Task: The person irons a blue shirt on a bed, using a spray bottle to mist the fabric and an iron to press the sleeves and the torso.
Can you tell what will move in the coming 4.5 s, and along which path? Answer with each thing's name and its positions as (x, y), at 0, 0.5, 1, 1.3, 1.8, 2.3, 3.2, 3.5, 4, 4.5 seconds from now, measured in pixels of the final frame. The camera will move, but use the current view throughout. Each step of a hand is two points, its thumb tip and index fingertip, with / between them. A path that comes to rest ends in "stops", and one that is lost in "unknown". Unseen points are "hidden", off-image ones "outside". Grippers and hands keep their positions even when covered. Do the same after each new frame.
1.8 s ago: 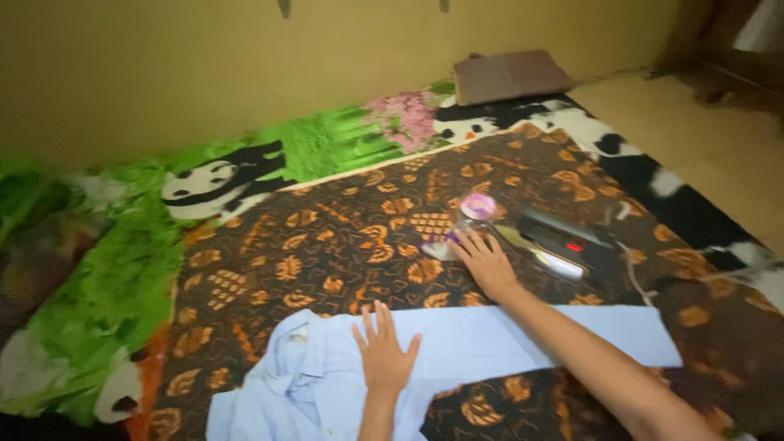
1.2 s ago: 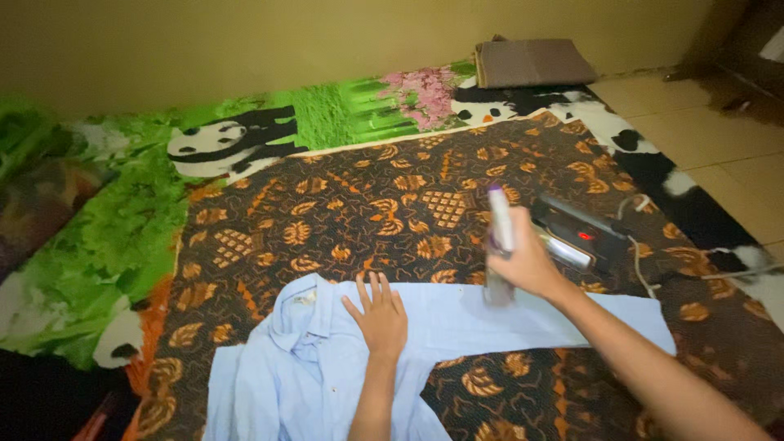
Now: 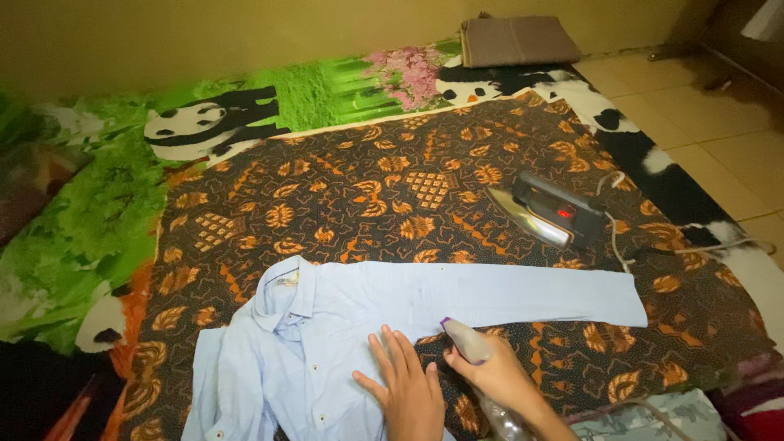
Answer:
clear spray bottle with purple nozzle: (492, 398) (572, 402) (664, 415) (590, 397) (466, 318) (363, 213) stops
dark gray corded iron: (549, 212) (549, 212) (549, 212) (549, 212) (549, 212) (537, 220) (522, 299) (498, 299) (489, 325) (395, 276)
left hand: (433, 365)/(396, 332) (489, 362)/(453, 326) (528, 382)/(492, 336) (541, 391)/(502, 347) (484, 367)/(442, 316) (421, 281)/(399, 233) (414, 351)/(392, 345) (367, 301)/(365, 300) (329, 258)/(325, 255) (330, 258)/(322, 249)
right hand: (449, 355)/(450, 333) (533, 343)/(542, 321) (641, 353)/(650, 335) (573, 345)/(577, 323) (483, 292)/(471, 259) (542, 213)/(534, 187) (503, 308)/(511, 276) (467, 307)/(499, 287) (454, 317)/(486, 302) (364, 261)/(383, 239)

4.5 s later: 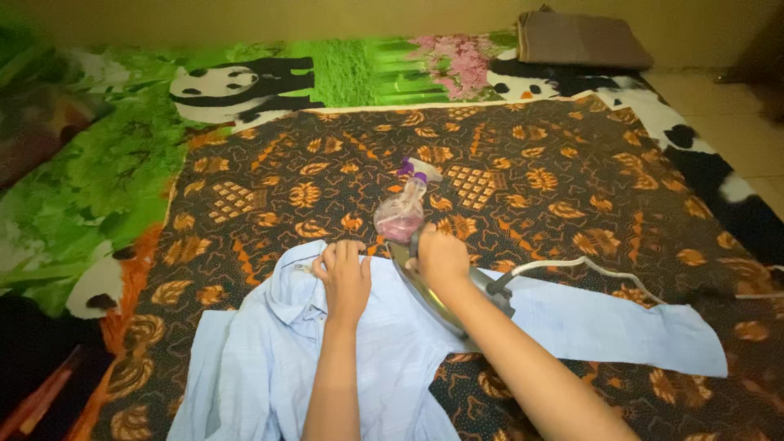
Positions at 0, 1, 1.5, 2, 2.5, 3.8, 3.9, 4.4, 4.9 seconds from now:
dark gray corded iron: (443, 288) (447, 311) (450, 315) (456, 325) (454, 332) (587, 351) (563, 356) (504, 324) (641, 330)
left hand: (370, 259)/(363, 247) (361, 258)/(358, 246) (357, 258)/(355, 241) (368, 267)/(357, 266) (365, 265)/(356, 265) (420, 353)/(392, 298) (417, 353)/(385, 298) (404, 356)/(376, 299) (480, 328)/(452, 285)
right hand: (407, 267)/(432, 244) (415, 288)/(435, 268) (414, 291)/(438, 275) (423, 303)/(444, 285) (423, 309)/(445, 293) (561, 370)/(551, 323) (535, 377)/(527, 330) (458, 319)/(467, 294) (604, 340)/(602, 302)

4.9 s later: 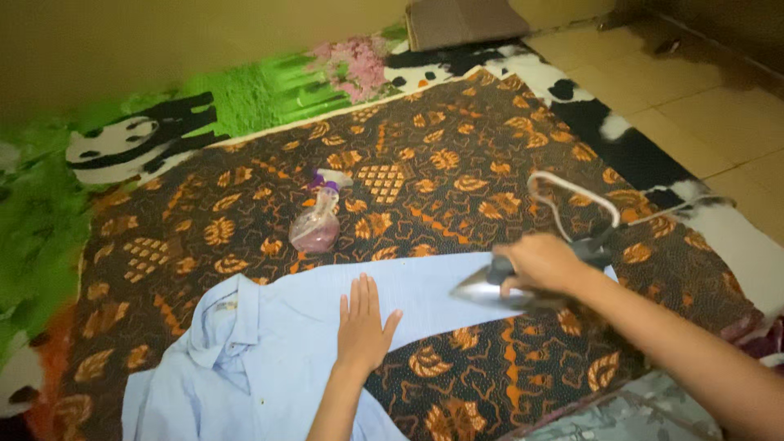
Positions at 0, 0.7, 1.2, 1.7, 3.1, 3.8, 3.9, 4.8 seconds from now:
dark gray corded iron: (529, 277) (486, 270) (617, 276) (603, 282) (630, 288) (630, 291) (633, 289) (544, 278)
right hand: (503, 295)/(498, 260) (447, 266)/(460, 245) (582, 294)/(578, 265) (575, 301)/(560, 266) (598, 275)/(614, 261) (594, 268)/(627, 260) (598, 270)/(634, 263) (522, 295)/(514, 259)

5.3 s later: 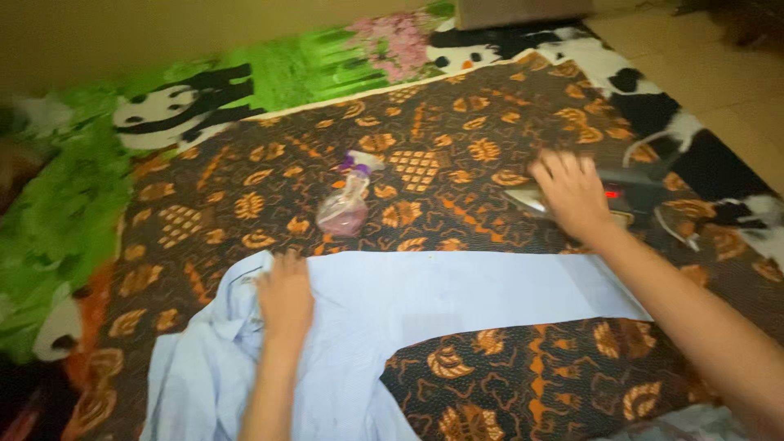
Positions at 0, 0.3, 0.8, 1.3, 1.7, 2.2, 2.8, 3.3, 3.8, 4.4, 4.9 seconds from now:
light blue long-sleeved shirt: (325, 343) (334, 341) (335, 346) (199, 168) (278, 302) stops
left hand: (298, 282)/(297, 262) (290, 295)/(266, 258) (283, 363)/(286, 346) (142, 211)/(34, 194) (253, 397)/(223, 396) (291, 364)/(314, 322) (388, 357)/(389, 323) (376, 343)/(337, 298) (375, 348)/(334, 302) (373, 350)/(326, 306) (375, 352)/(332, 305)
right hand: (543, 190)/(536, 167) (576, 268)/(558, 236) (572, 236)/(562, 226) (599, 139)/(597, 131) (592, 310)/(582, 286) (588, 293)/(549, 269) (507, 333)/(477, 312) (470, 307)/(472, 277) (379, 302)/(378, 298) (374, 303)/(375, 301) (360, 331)/(363, 328)

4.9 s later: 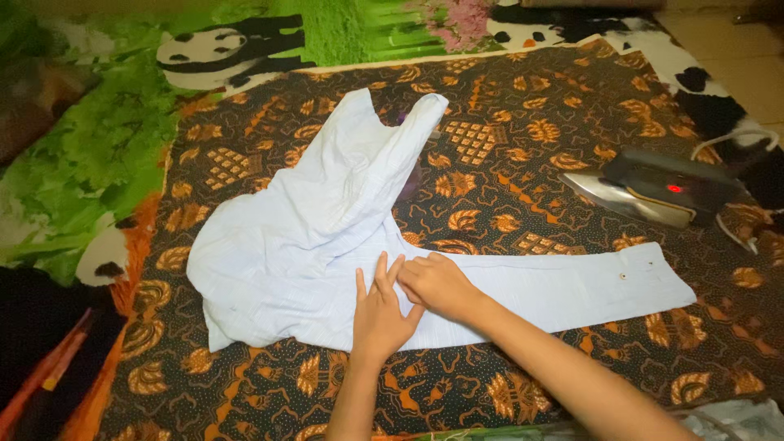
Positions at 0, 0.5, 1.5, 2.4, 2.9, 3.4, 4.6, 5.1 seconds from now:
dark gray corded iron: (654, 190) (654, 190) (600, 285) (508, 278) (653, 273) (490, 264) (469, 269) (450, 243)
left hand: (425, 306)/(390, 256) (435, 303)/(417, 264) (458, 249)/(453, 248) (413, 247)/(407, 234) (438, 247)/(442, 233) (387, 242)/(385, 229) (333, 353)/(329, 340) (308, 324)/(316, 310)
right hand: (409, 287)/(412, 284) (591, 178)/(602, 118) (565, 296)/(583, 264) (473, 281)/(485, 253) (623, 284)/(629, 245) (456, 272)/(470, 241) (450, 296)/(450, 259) (427, 279)/(425, 244)

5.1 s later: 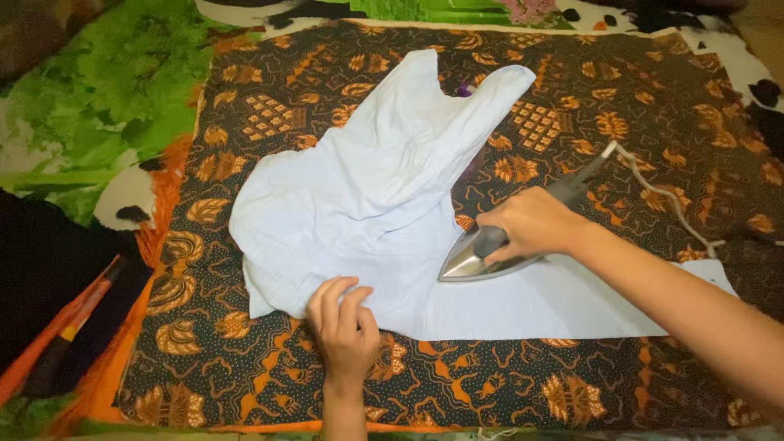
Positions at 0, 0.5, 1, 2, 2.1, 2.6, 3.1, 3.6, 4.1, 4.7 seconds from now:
dark gray corded iron: (508, 239) (489, 260) (459, 302) (595, 337) (523, 340) (637, 331) (584, 284) (744, 292) (724, 274) (611, 264)
left hand: (354, 305)/(365, 292) (347, 310)/(350, 299) (340, 322)/(337, 306) (406, 283)/(408, 266) (391, 284)/(389, 265) (503, 292)/(482, 257) (514, 293)/(489, 256) (515, 296)/(489, 258) (500, 297)/(477, 261) (491, 292)/(462, 258)
right hand: (482, 274)/(480, 236) (461, 293)/(454, 255) (439, 338)/(435, 306) (541, 345)/(562, 313) (471, 357)/(493, 327) (581, 304)/(620, 295) (551, 263)/(579, 251) (708, 253)/(754, 263) (676, 285)/(683, 244) (577, 282)/(586, 249)

